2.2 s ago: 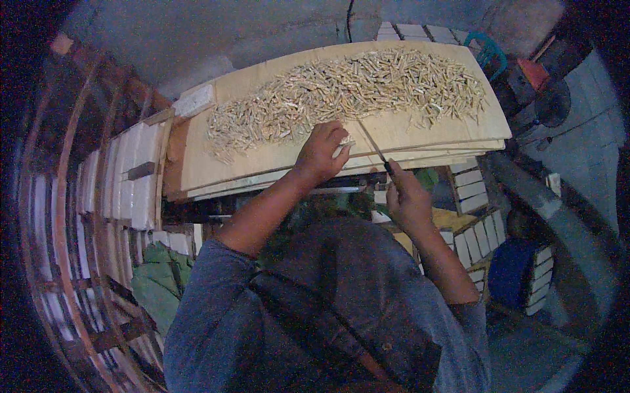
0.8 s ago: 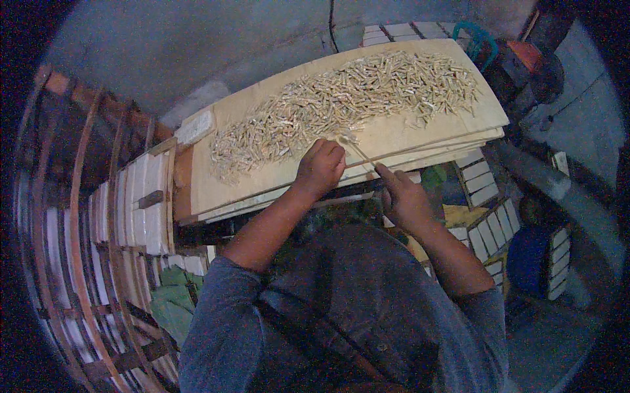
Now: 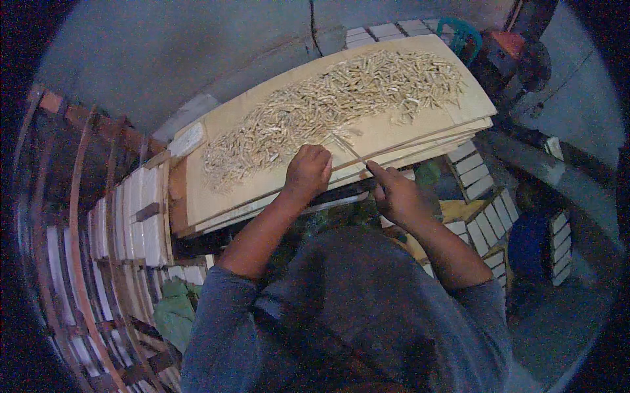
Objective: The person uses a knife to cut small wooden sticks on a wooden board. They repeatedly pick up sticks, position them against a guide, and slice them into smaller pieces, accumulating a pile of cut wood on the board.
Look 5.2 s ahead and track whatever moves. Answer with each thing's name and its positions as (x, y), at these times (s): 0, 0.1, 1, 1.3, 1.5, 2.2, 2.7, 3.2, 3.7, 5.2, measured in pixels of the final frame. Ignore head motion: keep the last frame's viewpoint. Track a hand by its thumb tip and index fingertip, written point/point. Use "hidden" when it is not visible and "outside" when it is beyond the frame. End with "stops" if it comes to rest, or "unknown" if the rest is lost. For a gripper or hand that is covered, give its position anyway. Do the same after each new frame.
knife with black and yellow handle: (356, 155) (351, 156) (342, 167) (350, 162) (337, 158) (362, 151) (352, 163) (363, 136) (373, 162) (385, 166)
left hand: (328, 163)/(328, 157) (328, 164)/(328, 157) (327, 166)/(328, 159) (326, 167)/(327, 159) (327, 166)/(326, 158) (332, 160)/(330, 149) (324, 149)/(319, 138) (281, 163)/(276, 153) (198, 190)/(180, 198) (198, 188)/(191, 187)
right hand: (380, 192)/(371, 163) (375, 191)/(364, 162) (364, 197)/(352, 171) (375, 194)/(362, 166) (361, 190)/(347, 161) (387, 178)/(377, 157) (385, 184)/(378, 166) (388, 168)/(385, 147) (392, 191)/(391, 170) (405, 196)/(402, 176)

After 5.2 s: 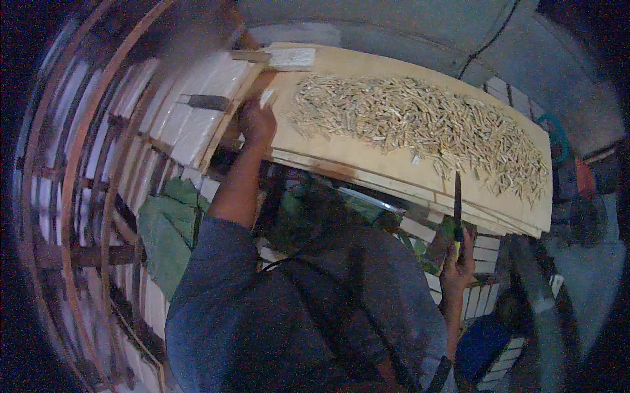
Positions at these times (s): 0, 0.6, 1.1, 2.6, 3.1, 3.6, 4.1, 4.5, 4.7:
knife with black and yellow handle: (458, 214) (446, 185) (431, 196) (432, 188) (429, 195) (425, 187) (421, 182) (430, 194) (421, 181)
small pale block: (267, 97) (384, 162) (387, 164) (414, 169) hidden hidden hidden hidden hidden
left hand: (273, 107)/(265, 101) (376, 171)/(381, 156) (384, 175)/(386, 158) (414, 176)/(420, 166) (415, 175)/(419, 169) (413, 175)/(414, 169) stops
right hand: (456, 249)/(464, 232) (446, 213)/(452, 197) (435, 228)/(441, 206) (428, 224)/(438, 199) (428, 229)/(435, 205) (427, 224)/(433, 198) (422, 219)/(430, 190) (431, 229)/(438, 204) (424, 217)/(429, 191)

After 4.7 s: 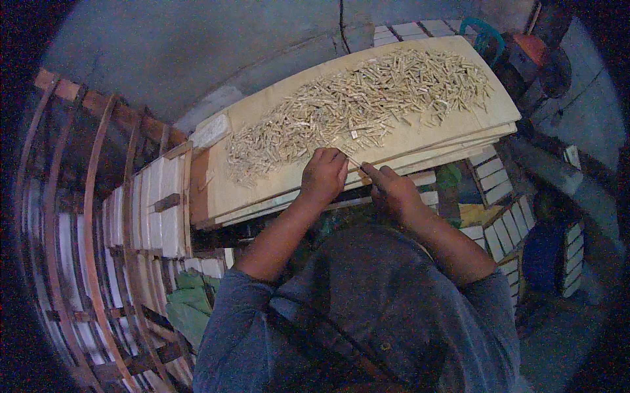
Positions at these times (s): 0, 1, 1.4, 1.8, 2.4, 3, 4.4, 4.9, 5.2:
knife with black and yellow handle: (355, 163) (363, 164) (370, 173) (364, 174) (371, 176) (365, 172) (364, 180) (359, 180) (373, 144)
right hand: (380, 191)/(368, 166) (385, 193)/(373, 166) (391, 200)/(381, 173) (389, 201)/(375, 174) (393, 202)/(380, 176) (389, 200)/(373, 174) (390, 207)/(375, 180) (387, 205)/(371, 182) (396, 174)/(389, 152)

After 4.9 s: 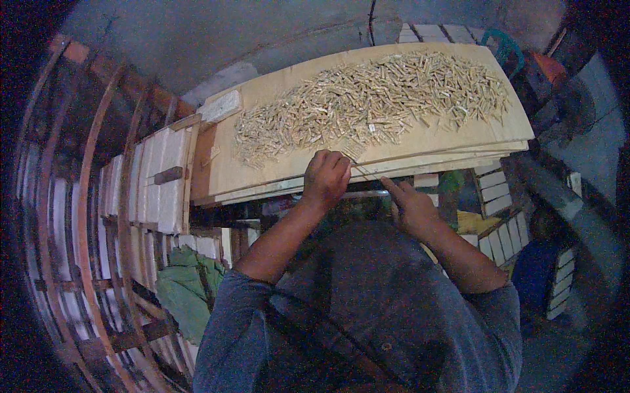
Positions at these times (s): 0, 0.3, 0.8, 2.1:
knife with black and yellow handle: (371, 174) (390, 140) (467, 148) (498, 225)
left hand: (347, 168)/(347, 161) (346, 166)/(345, 157) (359, 142)/(373, 109) (405, 69)/(408, 46)
right hand: (395, 203)/(382, 177) (409, 173)/(405, 150) (473, 182)/(477, 159) (493, 249)/(501, 232)

